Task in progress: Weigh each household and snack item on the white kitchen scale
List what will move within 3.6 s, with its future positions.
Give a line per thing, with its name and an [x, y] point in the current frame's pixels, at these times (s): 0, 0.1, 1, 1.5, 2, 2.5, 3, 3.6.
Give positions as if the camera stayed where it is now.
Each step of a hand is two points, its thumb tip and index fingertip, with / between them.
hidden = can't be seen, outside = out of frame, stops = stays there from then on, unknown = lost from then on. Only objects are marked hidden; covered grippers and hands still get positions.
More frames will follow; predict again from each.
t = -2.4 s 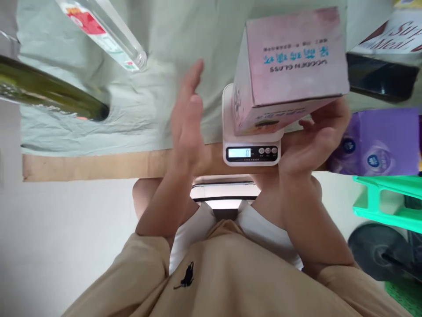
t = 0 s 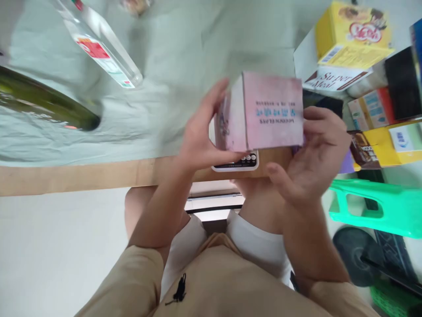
pink cardboard box: [258, 113] [257, 135] [250, 92] [248, 75] stops
dark green glass bottle: [41, 100] [41, 100] [41, 100] [41, 100] [49, 89] [72, 95] [213, 84] [282, 92]
left hand: [244, 165]/[231, 83] [243, 175]/[235, 96] [115, 117]/[134, 74] outside outside outside/[3, 105] [77, 133]/[167, 104] [190, 123]/[237, 101]
right hand: [265, 167]/[295, 126] [245, 182]/[267, 134] unknown

